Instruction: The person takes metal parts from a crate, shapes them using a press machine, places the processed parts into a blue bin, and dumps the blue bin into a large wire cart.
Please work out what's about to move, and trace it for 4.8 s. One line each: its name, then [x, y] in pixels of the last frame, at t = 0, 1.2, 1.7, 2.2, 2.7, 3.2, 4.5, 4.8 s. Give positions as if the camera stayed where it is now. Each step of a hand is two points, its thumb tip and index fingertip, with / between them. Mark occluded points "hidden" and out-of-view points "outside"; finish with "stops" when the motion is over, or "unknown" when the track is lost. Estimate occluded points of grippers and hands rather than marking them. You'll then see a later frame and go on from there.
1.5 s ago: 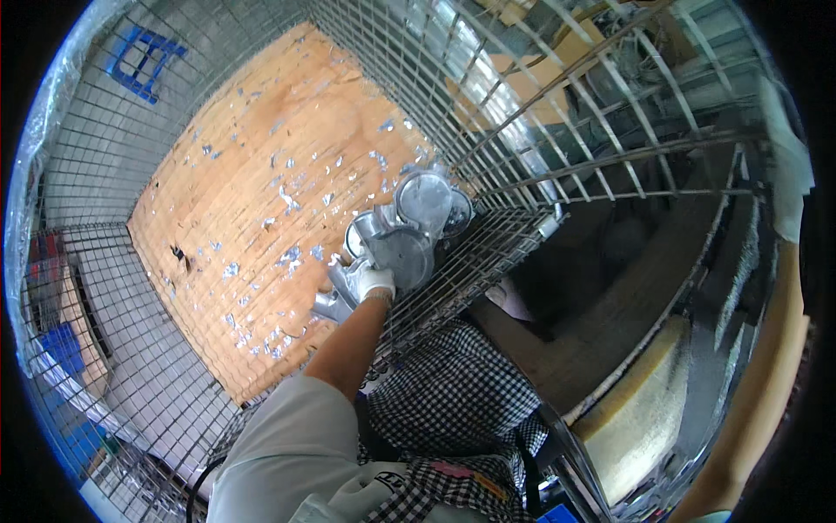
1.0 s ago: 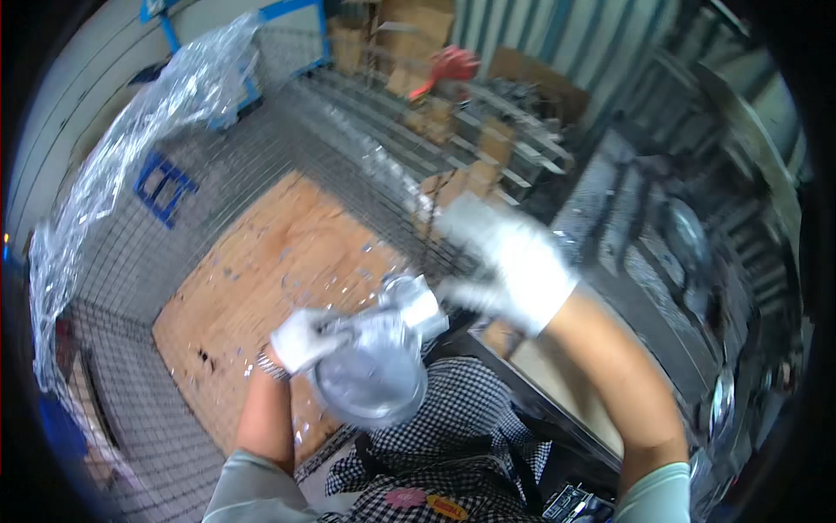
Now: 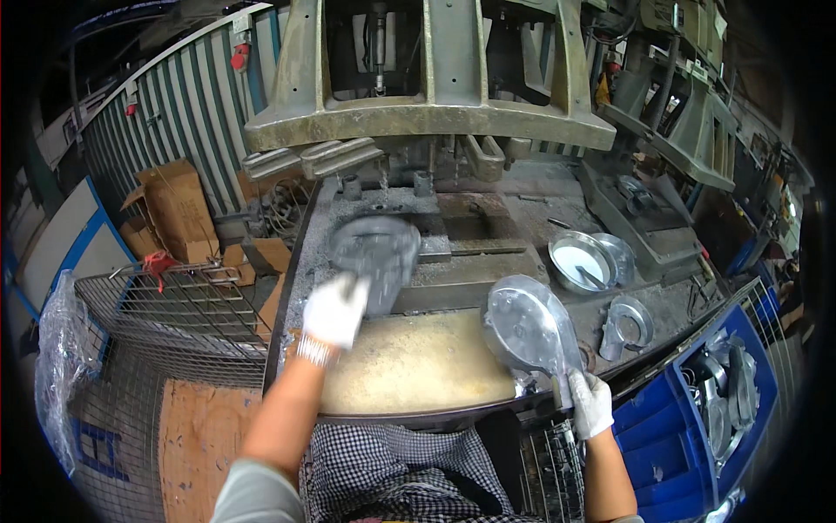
round cast metal housing with spout: [375, 255] [364, 354] [456, 386] [751, 388] hidden hidden [749, 380] [749, 380]
round cast metal housing with spout: [533, 329] [383, 217] [397, 218] stops
round cast metal housing with spout: hidden hidden hidden hidden hidden [302, 483] [422, 379] [413, 378]
left hand: [366, 286]/[356, 292] [359, 401]/[346, 412] [414, 453]/[412, 443] [365, 433]/[362, 433] [275, 448]/[283, 457] [328, 481]/[323, 488] [355, 411]/[369, 405] [344, 370]/[360, 362]
right hand: [571, 370]/[560, 376] [411, 239]/[440, 246] [501, 379]/[509, 367] [775, 394]/[767, 403] [726, 341]/[739, 330] [496, 370]/[496, 367] [470, 383]/[483, 360] [467, 387]/[480, 371]

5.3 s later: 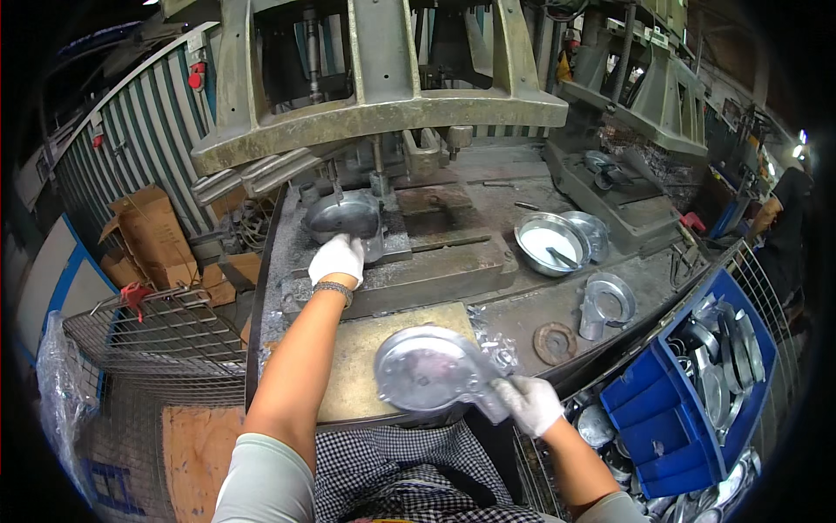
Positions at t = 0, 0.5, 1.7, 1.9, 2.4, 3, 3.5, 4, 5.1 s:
round cast metal housing with spout: [346, 221] [324, 355] [331, 359] [378, 367] [748, 359] [752, 346] hidden hidden [749, 337]
round cast metal housing with spout: [434, 371] [396, 272] [350, 222] stops
round cast metal housing with spout: [302, 458] [302, 458] [302, 458] [302, 458] [302, 458] [302, 458] [302, 458] [302, 458] [206, 404]
left hand: [359, 238]/[344, 243] [319, 403]/[309, 416] [319, 410]/[316, 413] [353, 420]/[352, 416] [363, 403]/[363, 400] [324, 398]/[318, 387] [199, 420]/[196, 412] [311, 483]/[314, 488] [201, 435]/[201, 431]
right hand: [498, 384]/[501, 388] [459, 290]/[464, 295] [371, 272]/[403, 280] [406, 343]/[415, 324] [765, 378]/[770, 381] [783, 360]/[763, 376] [577, 387]/[575, 386] [466, 411]/[479, 418] [364, 445]/[369, 402]

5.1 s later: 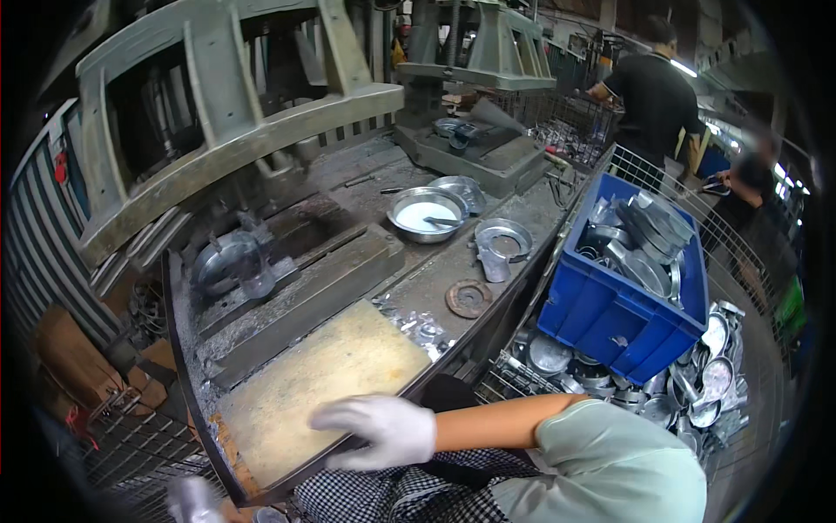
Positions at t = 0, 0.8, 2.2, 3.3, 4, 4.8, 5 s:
round cast metal housing with spout: [232, 265] [228, 265] [262, 414] [658, 178] [635, 182] hidden hidden
round cast metal housing with spout: [193, 502] [371, 347] [228, 266] stops
left hand: outside [254, 280]/[238, 296] [292, 461]/[289, 476] [363, 436]/[363, 433] [378, 433]/[375, 431] outside outside
right hand: [345, 466]/[325, 424] [434, 364]/[450, 333] [270, 269]/[287, 270] [683, 161]/[703, 177] [648, 185]/[651, 170] unknown

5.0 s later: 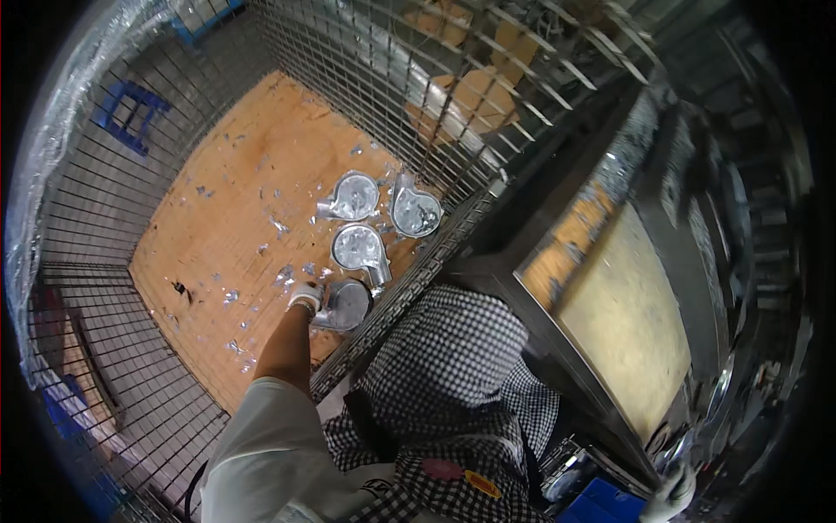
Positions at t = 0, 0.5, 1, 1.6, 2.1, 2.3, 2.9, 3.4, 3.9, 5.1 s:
round cast metal housing with spout: [737, 219] [737, 219] [737, 219] [737, 219] [745, 218] [732, 278] [652, 317] [651, 316] [660, 328] hidden
round cast metal housing with spout: [359, 248] [358, 250] [340, 235] [676, 386] [661, 403] [691, 404] [729, 201] [730, 207] stops
left hand: [326, 283]/[322, 287] [394, 279]/[388, 274] [340, 245]/[341, 241] [627, 443]/[656, 410] [741, 242]/[727, 221] [702, 286]/[691, 265] [593, 343]/[577, 346] [590, 343]/[576, 345] [589, 336]/[576, 334] [367, 195]/[372, 218]
right hand: [682, 467]/[685, 464] [657, 414]/[657, 414] [577, 421]/[584, 422] [617, 434]/[613, 421] [641, 454]/[630, 443] [661, 456]/[652, 444] [735, 262]/[721, 271] [730, 266]/[721, 276] [730, 302]/[723, 304] [667, 505]/[676, 500]

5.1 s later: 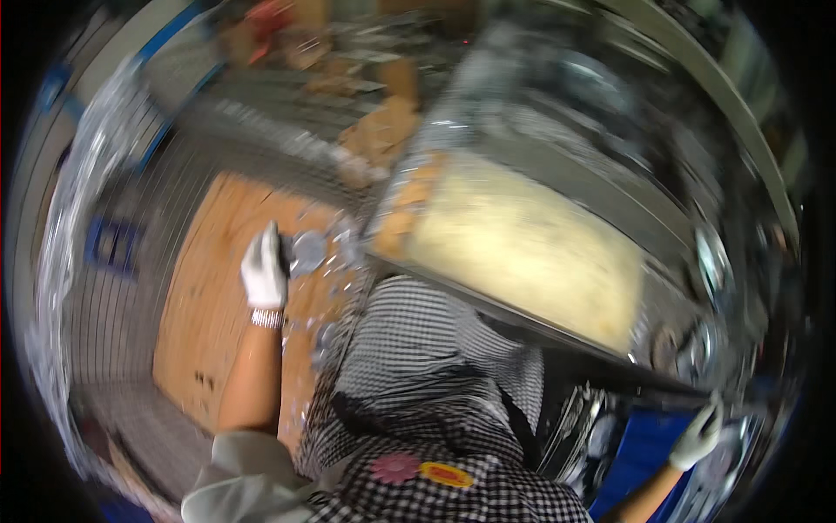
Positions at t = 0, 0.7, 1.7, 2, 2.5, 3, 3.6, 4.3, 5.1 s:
round cast metal housing with spout: [594, 85] [594, 85] [594, 85] [594, 85] [595, 83] [504, 215] [506, 214] [506, 215] [734, 441]
round cast metal housing with spout: [327, 345] [342, 356] [516, 300] [572, 263] [607, 265] [619, 117] [602, 99] stops
left hand: [276, 236]/[288, 250] [356, 340]/[352, 343] [424, 330]/[449, 331] [550, 211]/[549, 196] [604, 109]/[580, 106] [464, 265]/[445, 270] [467, 270]/[445, 276] [467, 268]/[447, 275] [572, 381]/[573, 379]
right hand: [712, 408]/[720, 398] [560, 289]/[572, 290] [605, 249]/[594, 228] [631, 319]/[640, 312] [639, 336]/[622, 348] [658, 185]/[651, 192] [632, 149]/[631, 171] [624, 142]/[628, 159] [727, 478]/[727, 475]

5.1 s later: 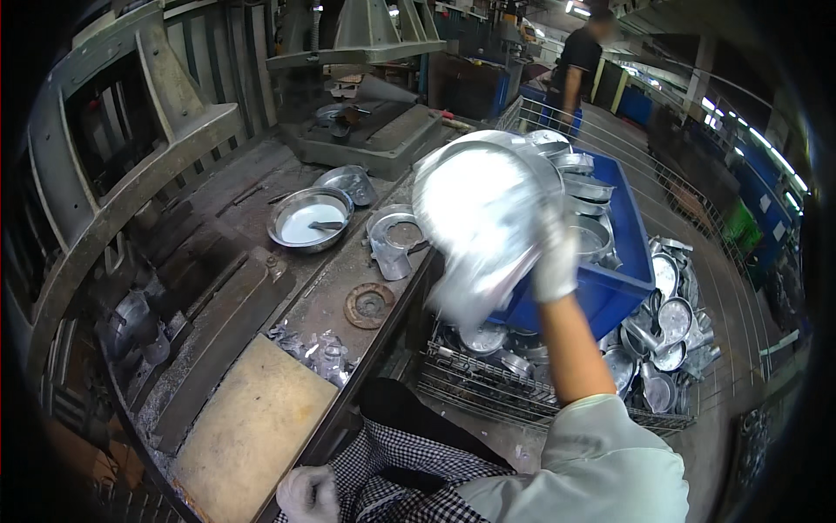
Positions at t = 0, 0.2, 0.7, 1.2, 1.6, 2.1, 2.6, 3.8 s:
round cast metal housing with spout: [486, 216] [610, 165] [583, 152] hidden hidden hidden hidden [572, 165]
round cast metal housing with spout: outside outside outside outside outside outside outside [260, 423]
left hand: [327, 473]/[326, 471] [314, 476]/[317, 474] [300, 487]/[305, 484] outside outside outside outside [142, 341]/[143, 351]
right hand: [539, 215]/[543, 199] [631, 177]/[649, 188] [617, 164]/[616, 180] [368, 365]/[354, 356] [284, 439]/[265, 412] [277, 459]/[258, 433] [291, 448]/[261, 430] [335, 410]/[352, 399]

